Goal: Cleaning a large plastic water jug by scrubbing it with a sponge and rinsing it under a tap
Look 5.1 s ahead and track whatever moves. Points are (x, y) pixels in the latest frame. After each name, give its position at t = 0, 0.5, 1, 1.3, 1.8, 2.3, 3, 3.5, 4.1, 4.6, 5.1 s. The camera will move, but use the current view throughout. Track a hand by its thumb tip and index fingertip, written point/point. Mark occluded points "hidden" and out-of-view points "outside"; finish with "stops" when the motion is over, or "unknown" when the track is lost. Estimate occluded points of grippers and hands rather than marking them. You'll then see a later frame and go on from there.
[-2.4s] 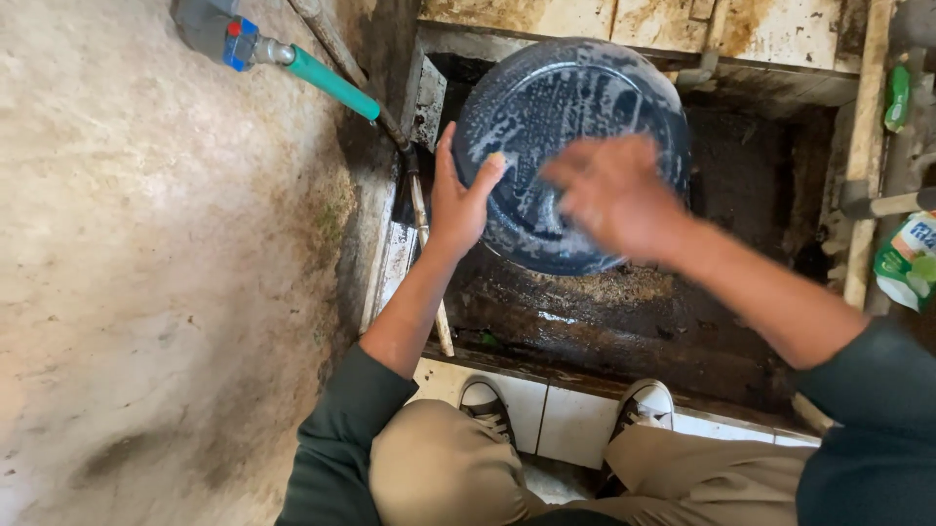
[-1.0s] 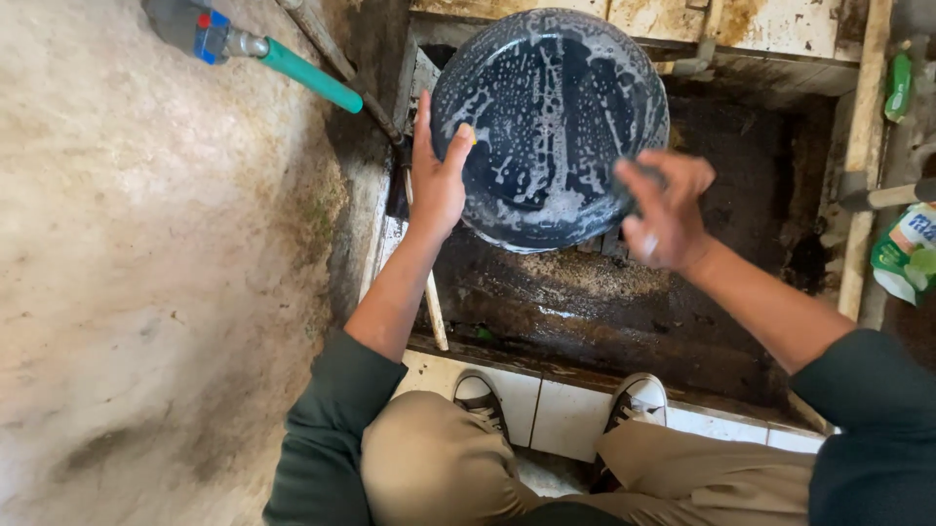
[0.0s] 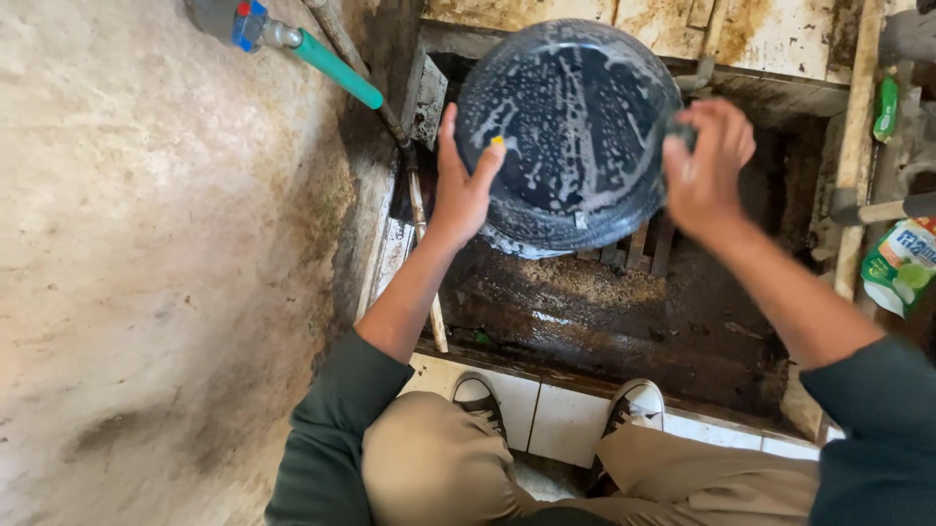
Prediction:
large blue plastic water jug: (567, 139) (597, 172) (601, 187) (598, 181) (572, 153) (577, 140) (573, 140) (578, 147) (578, 159) (575, 151) (575, 152)
dark green scrubbing sponge: (680, 139) (525, 60) (502, 112) (494, 130) (678, 98) (556, 237) (506, 196) (539, 187) (523, 121) (571, 114) (605, 144)
left hand: (507, 146)/(456, 101) (531, 176)/(457, 131) (539, 180)/(445, 135) (533, 178)/(447, 132) (499, 155)/(441, 107) (498, 140)/(458, 102) (500, 143)/(457, 105) (497, 152)/(463, 113) (501, 163)/(467, 114) (501, 147)/(462, 103) (503, 149)/(463, 107)
right hand: (663, 133)/(677, 114) (532, 75)/(520, 49) (496, 95)/(514, 119) (497, 102)/(511, 133) (679, 102)/(682, 95) (555, 257)/(553, 244) (502, 194)/(514, 180) (532, 171)/(555, 199) (507, 107)/(521, 120) (564, 115)/(572, 112) (605, 135)/(602, 128)

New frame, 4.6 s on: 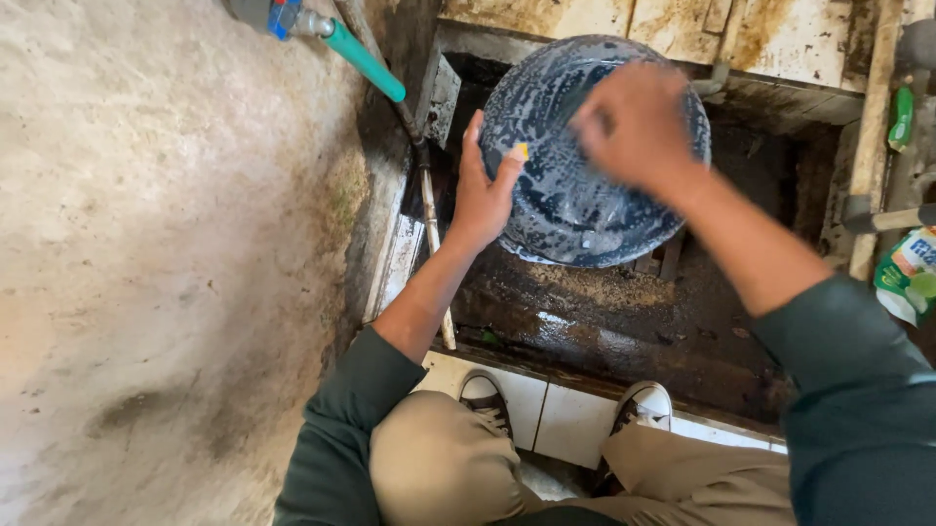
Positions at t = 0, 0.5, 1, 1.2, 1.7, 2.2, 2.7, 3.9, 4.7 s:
large blue plastic water jug: (592, 153) (592, 155) (584, 150) (575, 151) (573, 144) (574, 141) (610, 162) (607, 178) (582, 151)
dark green scrubbing sponge: (588, 117) (621, 147) (634, 178) (645, 159) (589, 218) (651, 203) (553, 193) (533, 85) (701, 158)
left hand: (519, 149)/(480, 105) (522, 151)/(481, 109) (511, 147)/(468, 109) (499, 156)/(467, 119) (500, 143)/(455, 114) (501, 145)/(458, 113) (529, 166)/(492, 129) (543, 177)/(464, 138) (516, 138)/(452, 102)
right hand: (581, 119)/(589, 116) (620, 139)/(618, 132) (632, 175)/(633, 168) (647, 131)/(648, 158) (575, 230)/(587, 214) (637, 179)/(648, 177) (551, 199)/(553, 190) (545, 67)/(556, 97) (697, 146)/(697, 134)

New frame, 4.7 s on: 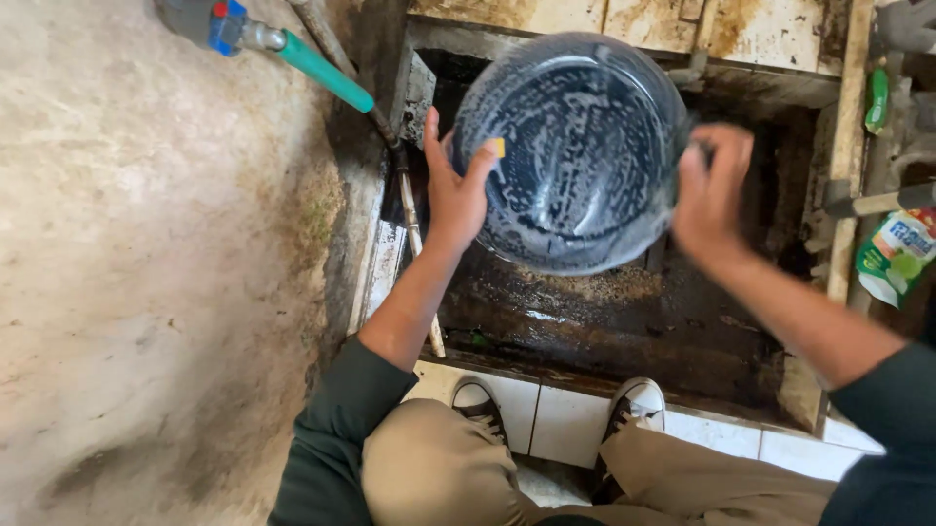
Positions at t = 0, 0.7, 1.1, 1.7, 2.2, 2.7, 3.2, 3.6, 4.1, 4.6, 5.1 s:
large blue plastic water jug: (570, 155) (585, 166) (576, 161) (565, 183) (570, 255) (564, 242) (558, 220) (546, 187) (529, 171) (518, 152) (518, 152)
dark green scrubbing sponge: (693, 158) (582, 89) (657, 124) hidden hidden hidden hidden hidden hidden (553, 182) (347, 322)
left hand: (501, 143)/(433, 106) (514, 164)/(475, 121) (494, 165)/(464, 123) (439, 172)/(447, 142) (460, 186)/(466, 172) (478, 206)/(468, 190) (478, 211)/(465, 177) (460, 199)/(462, 189) (479, 208)/(443, 180) (471, 215)/(432, 191) (341, 311)/(328, 295)
right hand: (689, 146)/(689, 134) (572, 86)/(587, 68) (640, 127)/(639, 127) (688, 137)/(669, 136) (679, 172)/(650, 179) (659, 175)/(635, 199) (671, 178)/(639, 190) (642, 185)/(625, 182) (624, 190)/(606, 193) (537, 197)/(559, 165) (350, 352)/(325, 307)

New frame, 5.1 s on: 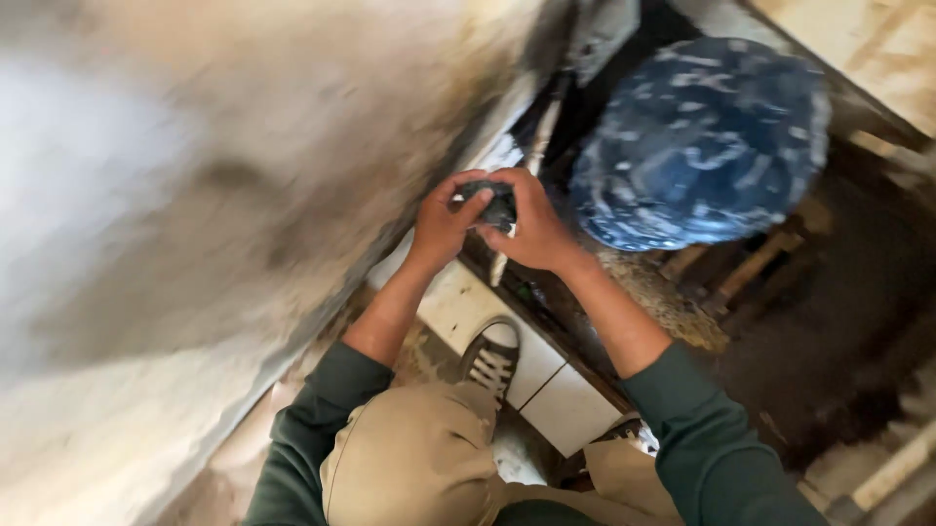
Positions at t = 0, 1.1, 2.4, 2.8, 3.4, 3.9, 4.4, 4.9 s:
large blue plastic water jug: (699, 146) (699, 146) (699, 146) (699, 146) (699, 146) (699, 146) (661, 134) (662, 115)
left hand: (486, 194)/(481, 173) (473, 208)/(475, 207) outside outside (658, 1)/outside outside outside outside
right hand: (482, 230)/(490, 178) (496, 219)/(498, 198) outside outside outside (746, 72)/(824, 22) (616, 42)/outside (602, 4)/outside

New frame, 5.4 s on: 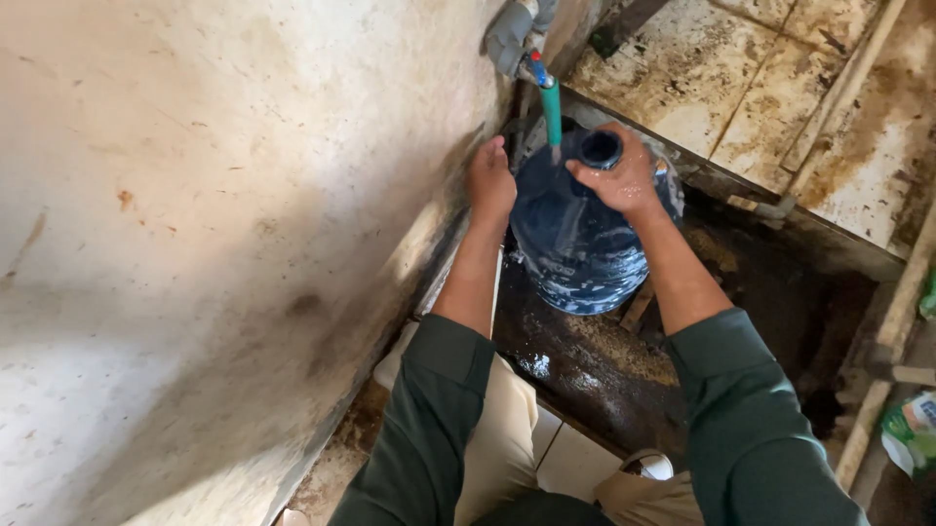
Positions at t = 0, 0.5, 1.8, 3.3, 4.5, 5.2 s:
large blue plastic water jug: (589, 222) (570, 217) (573, 212) (578, 210) (577, 211) (571, 213)
left hand: (499, 147)/(501, 135) (532, 151)/(506, 149) (542, 153)/(503, 148) stops
right hand: (568, 166)/(591, 136) (609, 127)/(640, 118) (591, 136)/(632, 109) (609, 137)/(638, 122) (617, 145)/(640, 107) (614, 140)/(658, 122)

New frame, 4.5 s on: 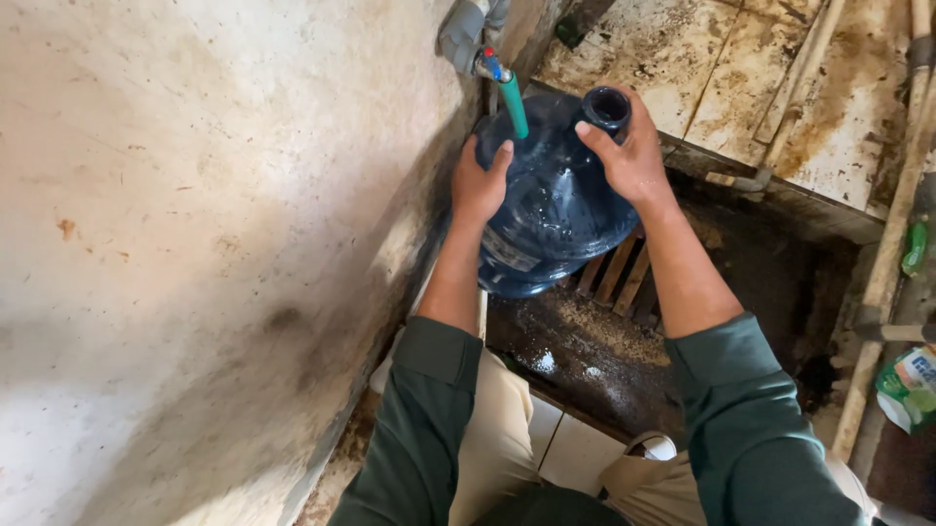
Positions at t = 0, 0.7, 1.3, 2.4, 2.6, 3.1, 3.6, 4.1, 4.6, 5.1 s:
large blue plastic water jug: (553, 197) (547, 200) (548, 203) (546, 205) (546, 203) (549, 203) (550, 205) (548, 204) (548, 205) (575, 217)
left hand: (509, 149)/(473, 141) (510, 149)/(475, 143) (508, 144)/(474, 144) (508, 147)/(473, 149) (504, 146)/(472, 145) (507, 146)/(475, 144) (501, 146)/(474, 143) (500, 146)/(473, 147) (496, 147)/(490, 143) (524, 157)/(514, 158)
right hand: (583, 127)/(601, 88) (579, 123)/(621, 101) (572, 119)/(625, 104) (565, 127)/(626, 115) (584, 140)/(611, 99) (580, 134)/(609, 103) (581, 146)/(603, 103) (577, 138)/(606, 105) (600, 123)/(627, 120) (723, 149)/(729, 152)

